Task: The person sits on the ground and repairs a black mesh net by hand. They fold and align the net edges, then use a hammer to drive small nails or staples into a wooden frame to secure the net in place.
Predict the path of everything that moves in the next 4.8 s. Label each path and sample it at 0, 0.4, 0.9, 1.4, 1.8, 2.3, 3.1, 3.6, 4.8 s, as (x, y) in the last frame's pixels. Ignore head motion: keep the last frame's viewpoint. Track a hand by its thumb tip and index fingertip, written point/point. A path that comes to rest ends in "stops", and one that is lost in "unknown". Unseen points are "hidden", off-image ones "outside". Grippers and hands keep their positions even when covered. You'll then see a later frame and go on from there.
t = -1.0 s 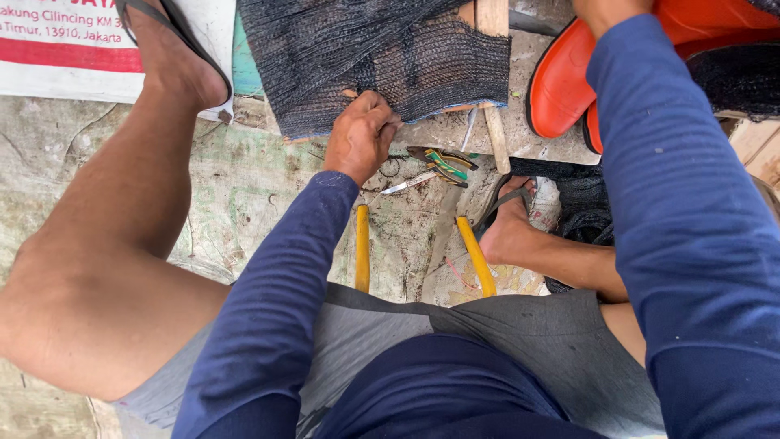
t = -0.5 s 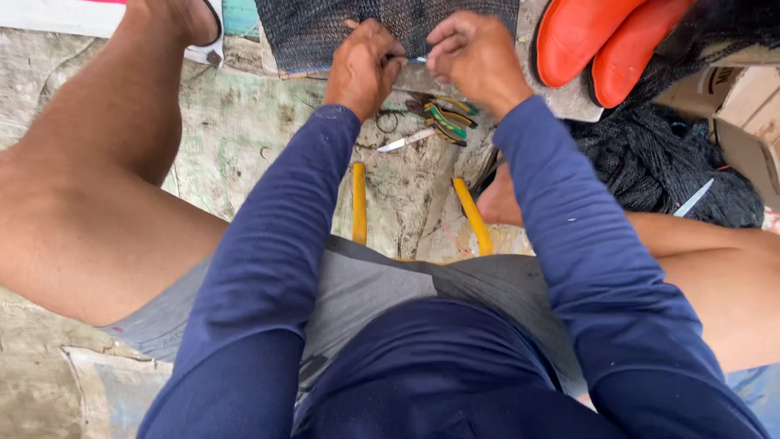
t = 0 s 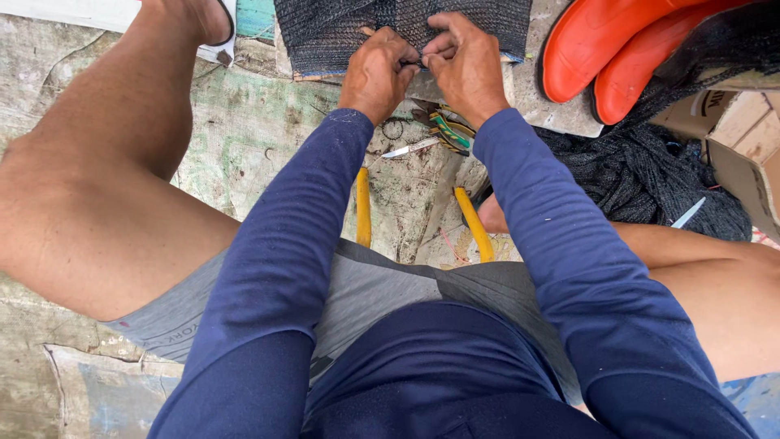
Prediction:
claw hammer with wooden handle: (507, 78) (507, 78) (507, 78) (507, 78) (507, 78) (507, 87) (502, 65) (529, 30) (536, 67)
black mesh net on wooden frame: (402, 27) (401, 27) (407, 25) (413, 19) (408, 14) (405, 16) (378, 10) (374, 10) (373, 13)
small nail with pale head: (418, 62) (415, 64) (412, 67) (421, 73) (420, 70) (417, 76) (384, 70) (387, 66) (387, 57)
left hand: (413, 72)/(412, 59) (411, 73)/(410, 62) (411, 73)/(415, 62) (417, 74)/(415, 69) (416, 74)/(415, 69) (409, 76)/(407, 73) (379, 72)/(380, 68) (379, 66)/(381, 64) (384, 58)/(382, 53)
right hand: (428, 59)/(430, 24) (426, 60)/(424, 35) (417, 67)/(438, 42) (499, 120)/(525, 111) (517, 99)/(528, 93) (504, 75)/(501, 63) (488, 85)/(501, 81) (513, 59)/(511, 63) (524, 109)/(536, 110)

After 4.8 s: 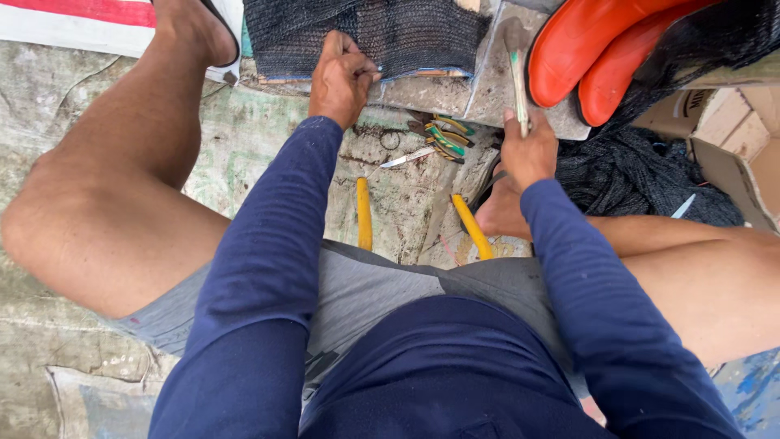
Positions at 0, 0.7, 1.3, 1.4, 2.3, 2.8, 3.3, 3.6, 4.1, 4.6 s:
claw hammer with wooden handle: (517, 76) (430, 106) (434, 107) (430, 105) (416, 111) (427, 108) (428, 111) (423, 118) (419, 114) (430, 105)
left hand: (375, 73)/(373, 69) (373, 76)/(372, 70) (375, 77)/(371, 72) (374, 77)/(371, 72) (370, 74)/(369, 72) (366, 76)/(367, 75) (366, 81)/(362, 62) (368, 90)/(356, 52) (367, 85)/(355, 46) (366, 90)/(345, 36)
right hand: (509, 116)/(520, 117) (435, 145)/(443, 137) (438, 142)/(444, 135) (434, 142)/(441, 137) (424, 143)/(434, 140) (426, 148)/(433, 145) (430, 148)/(438, 140) (425, 149)/(435, 145) (430, 147)/(441, 144) (430, 141)/(443, 138)

